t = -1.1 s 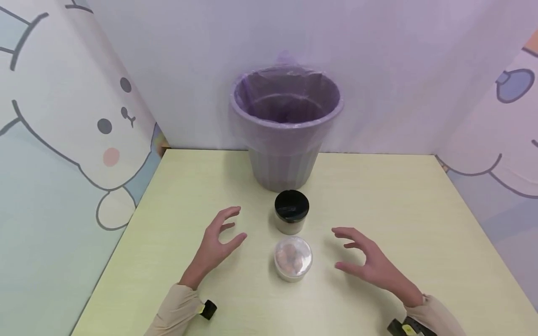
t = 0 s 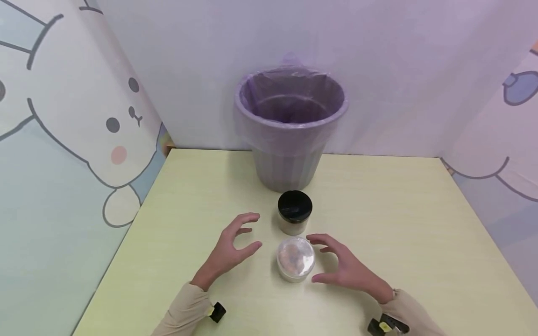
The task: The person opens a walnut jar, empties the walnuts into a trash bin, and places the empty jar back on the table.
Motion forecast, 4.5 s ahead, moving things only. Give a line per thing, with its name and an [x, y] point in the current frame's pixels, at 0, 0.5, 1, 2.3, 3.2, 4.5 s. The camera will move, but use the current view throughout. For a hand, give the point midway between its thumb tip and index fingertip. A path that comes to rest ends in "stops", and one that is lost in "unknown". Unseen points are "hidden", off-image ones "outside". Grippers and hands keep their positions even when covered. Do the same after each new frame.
clear round jar lid: [296, 256] [295, 256] [290, 256] [283, 256] stops
left hand: [259, 234] [264, 235] [270, 238] [293, 262] [293, 255] [290, 260]
right hand: [312, 261] [300, 265] [293, 265] stops

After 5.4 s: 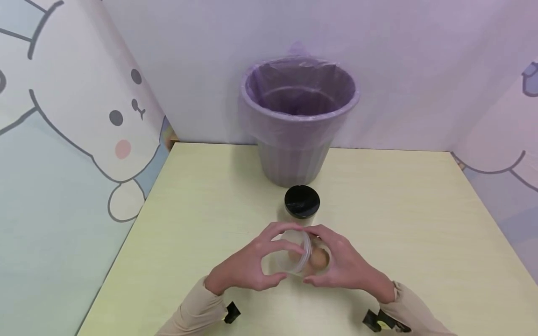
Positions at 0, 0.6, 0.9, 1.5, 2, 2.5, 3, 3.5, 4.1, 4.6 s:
left hand: [296, 269] [297, 265] [299, 258] [295, 265] [293, 268] [300, 256] [298, 262] [296, 268] [298, 259] [295, 270]

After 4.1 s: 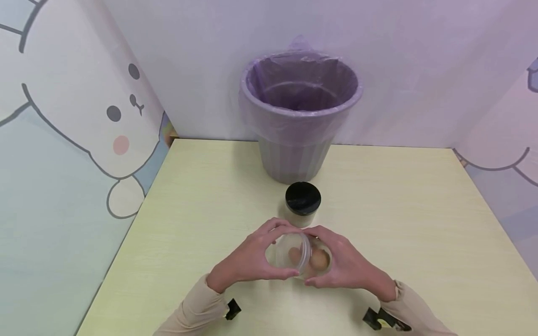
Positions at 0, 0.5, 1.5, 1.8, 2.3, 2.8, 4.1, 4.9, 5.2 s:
clear round jar lid: [288, 252] [290, 252] [290, 252] [291, 252] [289, 252] [287, 252] [266, 241] [259, 233] [255, 229]
left hand: [300, 256] [296, 267] [300, 265] [294, 265] [298, 259] [296, 257] [277, 245] [269, 237] [265, 233]
right hand: [304, 262] [304, 261] [306, 262] [305, 261] [305, 261] [306, 262] [308, 257] [312, 257] [313, 256]

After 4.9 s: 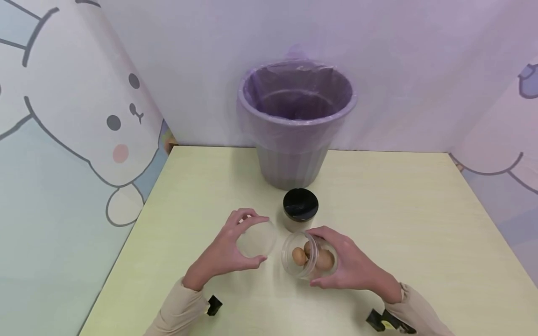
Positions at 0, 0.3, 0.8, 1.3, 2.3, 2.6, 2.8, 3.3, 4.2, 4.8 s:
clear plastic walnut jar: [309, 255] [310, 254] [309, 255] [309, 256] [311, 257] [312, 257] [313, 257] [314, 257] [318, 257] [323, 254]
clear round jar lid: [256, 240] [252, 236] [245, 233] [240, 232] [233, 228] [232, 228] [231, 229] [229, 231] [228, 233] [227, 235]
left hand: [266, 243] [263, 240] [254, 236] [249, 233] [240, 230] [239, 230] [238, 231] [234, 234] [235, 233] [232, 220]
right hand: [309, 263] [310, 262] [309, 262] [309, 264] [312, 264] [313, 264] [314, 265] [315, 263] [318, 264] [322, 260]

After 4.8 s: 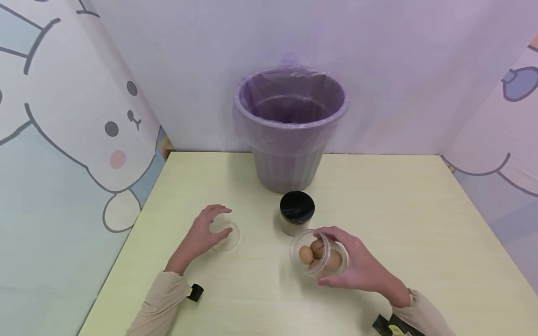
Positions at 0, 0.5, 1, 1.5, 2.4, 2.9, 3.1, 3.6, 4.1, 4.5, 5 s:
clear plastic walnut jar: [319, 254] [322, 250] [328, 240] [335, 231] [348, 216] [356, 199] [360, 189] [372, 168] [383, 146] [387, 134] [387, 122]
left hand: [229, 223] [227, 213] [227, 200] [228, 185] [219, 154] [223, 140] [225, 136] [229, 124] [251, 121] [257, 124] [259, 125]
right hand: [318, 260] [322, 256] [330, 247] [336, 238] [351, 222] [362, 205] [366, 195] [380, 170] [390, 148] [392, 136] [390, 122]

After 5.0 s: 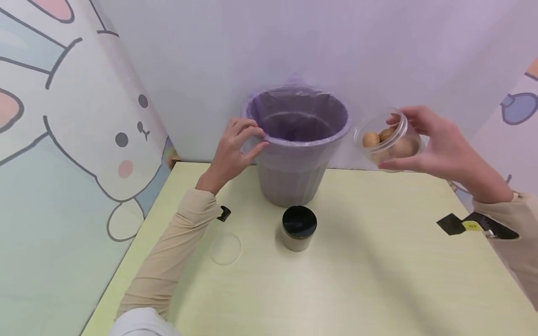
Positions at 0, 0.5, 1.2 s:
clear plastic walnut jar: [389, 141] [383, 129] [367, 112]
right hand: [392, 141] [385, 130] [370, 114]

